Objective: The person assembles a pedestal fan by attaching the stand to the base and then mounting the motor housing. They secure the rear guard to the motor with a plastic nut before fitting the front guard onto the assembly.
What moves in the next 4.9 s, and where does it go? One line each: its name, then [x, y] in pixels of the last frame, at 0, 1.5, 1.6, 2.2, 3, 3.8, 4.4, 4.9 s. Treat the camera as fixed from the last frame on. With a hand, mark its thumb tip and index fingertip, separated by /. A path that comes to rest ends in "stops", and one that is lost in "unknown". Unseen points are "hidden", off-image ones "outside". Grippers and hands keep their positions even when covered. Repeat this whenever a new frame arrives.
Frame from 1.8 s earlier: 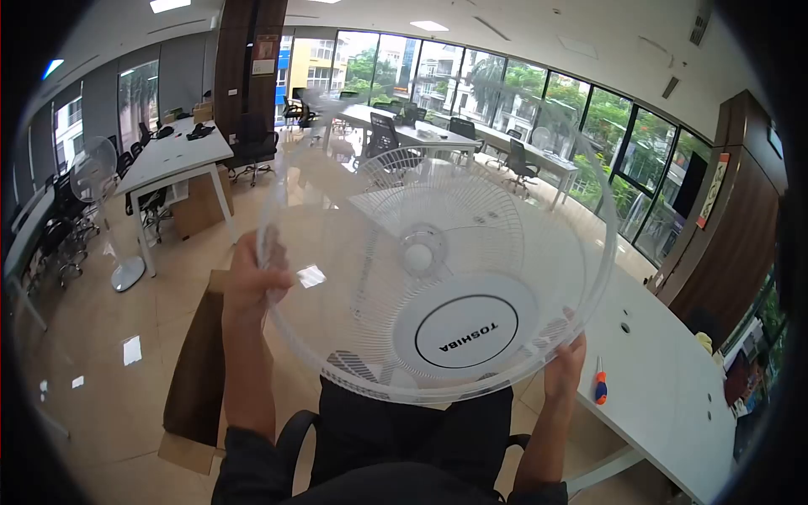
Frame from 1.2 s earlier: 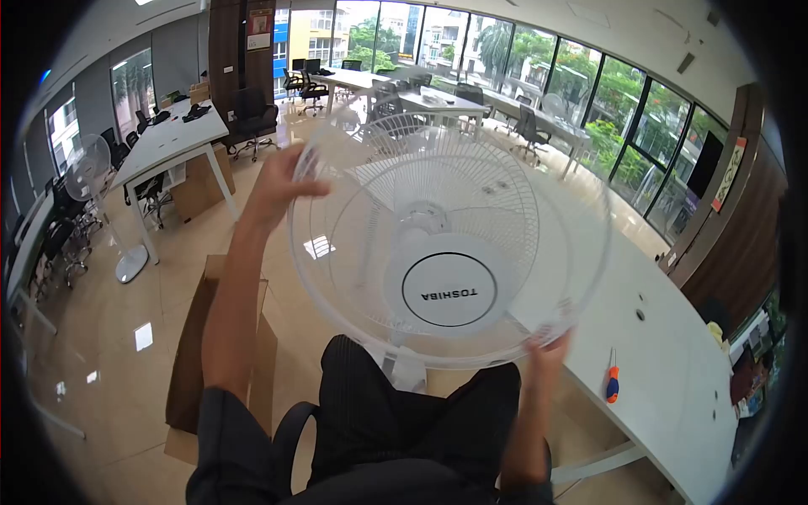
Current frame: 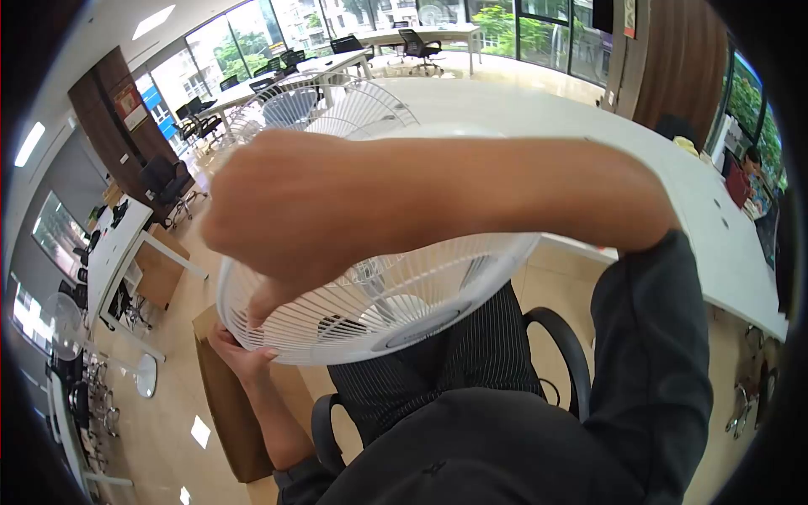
white Toshiba front fan guard: [379, 271] [303, 195] [304, 194] [307, 193] [304, 200] [306, 203] stops
left hand: [275, 348]/[243, 313] [212, 219]/[219, 236] [212, 217]/[220, 234] [213, 213]/[221, 229] [212, 217]/[220, 232] [211, 177]/[224, 196] [215, 161]/[231, 167] [216, 162]/[233, 170]
right hand: [278, 303]/[265, 232] [398, 179]/[421, 131] [399, 179]/[422, 131] [403, 180]/[427, 136] [393, 194]/[421, 147] [392, 98]/[395, 119] [352, 99]/[371, 120] [363, 91]/[375, 117]

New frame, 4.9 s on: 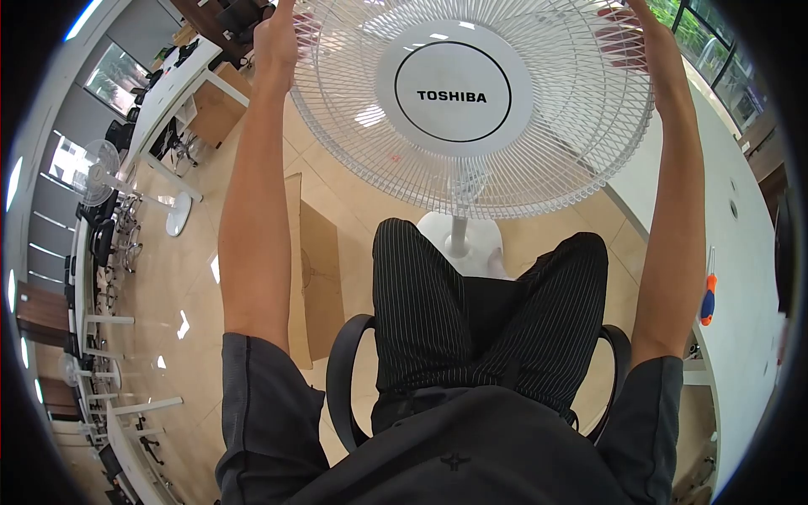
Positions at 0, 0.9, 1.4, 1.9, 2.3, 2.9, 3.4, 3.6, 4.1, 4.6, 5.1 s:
white Toshiba front fan guard: [457, 83] [459, 93] [458, 92] [475, 95] [471, 94] [466, 89] [456, 78] [455, 79] [468, 85] stops
left hand: outside [277, 89]/[319, 75] [306, 126]/[325, 109] [309, 139]/[331, 121] [312, 135]/[329, 121] [352, 171]/[377, 152] [346, 177]/[387, 164] [356, 177]/[390, 161] [413, 228]/[414, 221] [367, 266]/[366, 259] [343, 294]/[338, 284]
right hand: outside/[604, 16] [651, 109]/[615, 103] [649, 149]/[625, 126] [640, 157]/[621, 132] [607, 183]/[583, 156] [595, 204]/[571, 169] [536, 209]/[483, 186] [535, 207]/[483, 188] [502, 226]/[498, 225] [449, 203]/[456, 181] [451, 203]/[455, 176]

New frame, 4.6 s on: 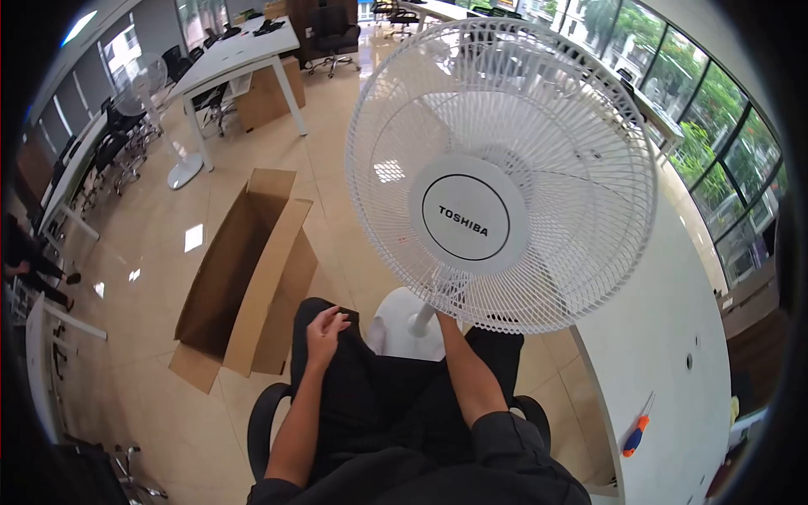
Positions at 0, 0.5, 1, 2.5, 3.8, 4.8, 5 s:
left hand: [339, 316]/[340, 309] [308, 330]/[307, 319] [352, 328]/[352, 317] [441, 355]/[444, 341] [408, 360]/[408, 353] [398, 350]/[393, 358] [396, 349]/[395, 353]
right hand: [430, 289]/[443, 272] [431, 289]/[443, 268] [425, 339]/[440, 329] [456, 379]/[462, 379] [443, 353]/[449, 345] [422, 355]/[429, 350] [422, 355]/[429, 351]

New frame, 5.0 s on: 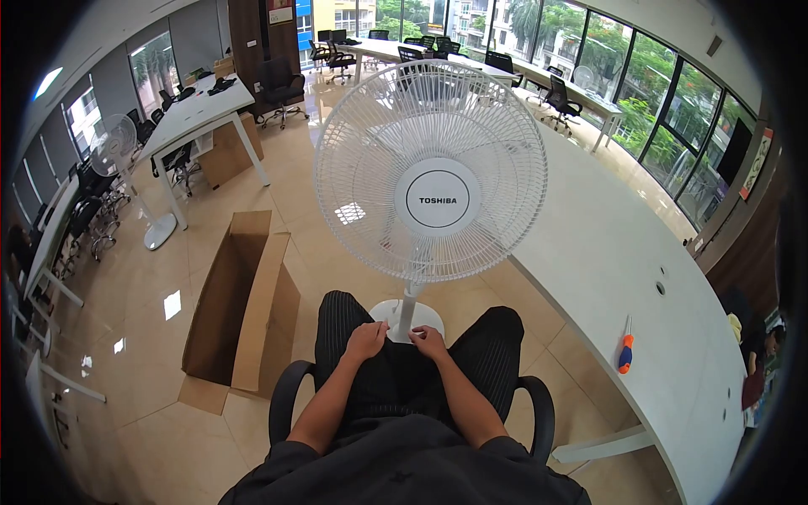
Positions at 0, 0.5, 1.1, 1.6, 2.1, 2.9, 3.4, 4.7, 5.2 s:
white Toshiba front fan guard: [436, 189] [436, 189] [436, 189] [436, 189] [436, 189] [436, 189] [436, 188] [713, 200] [668, 218]
left hand: [385, 323]/[386, 331] [381, 327]/[386, 320] [354, 308]/[370, 314] [428, 330]/[422, 292] [436, 348]/[438, 336] [405, 337]/[410, 335] [353, 237]/[350, 234] [515, 281]/[501, 232] [420, 240]/[417, 221]
right hand: [409, 334]/[414, 331] [409, 335]/[413, 331] [441, 307]/[422, 306] [420, 332]/[419, 288] [441, 304]/[454, 288] [421, 295]/[424, 285] [507, 244]/[501, 247] [731, 331]/[726, 307] [674, 265]/[690, 272]

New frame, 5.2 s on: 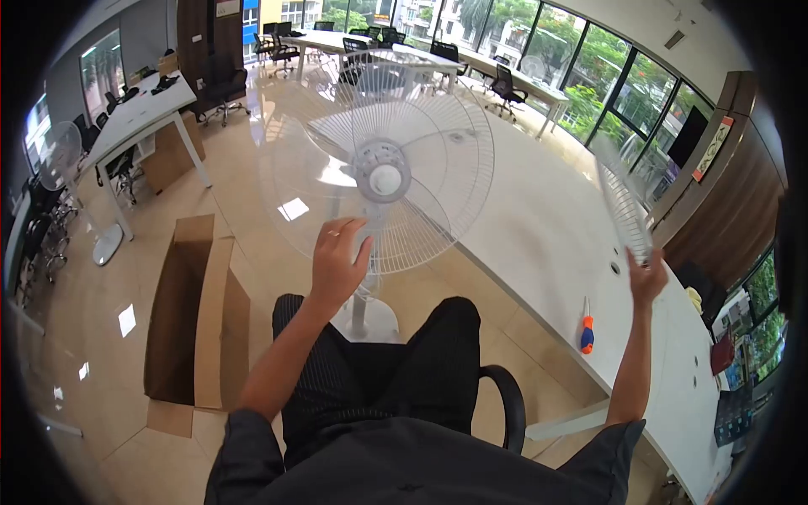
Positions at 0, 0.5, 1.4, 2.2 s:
white Toshiba front fan guard: [625, 205] [579, 237] [581, 246] [581, 246]
left hand: [368, 240]/[364, 220] [386, 195]/[401, 171] [399, 194]/[402, 171] [387, 191]/[395, 174]
right hand: [632, 250]/[649, 256] [574, 278]/[586, 276] [485, 187]/[496, 182] [432, 205]/[435, 208]

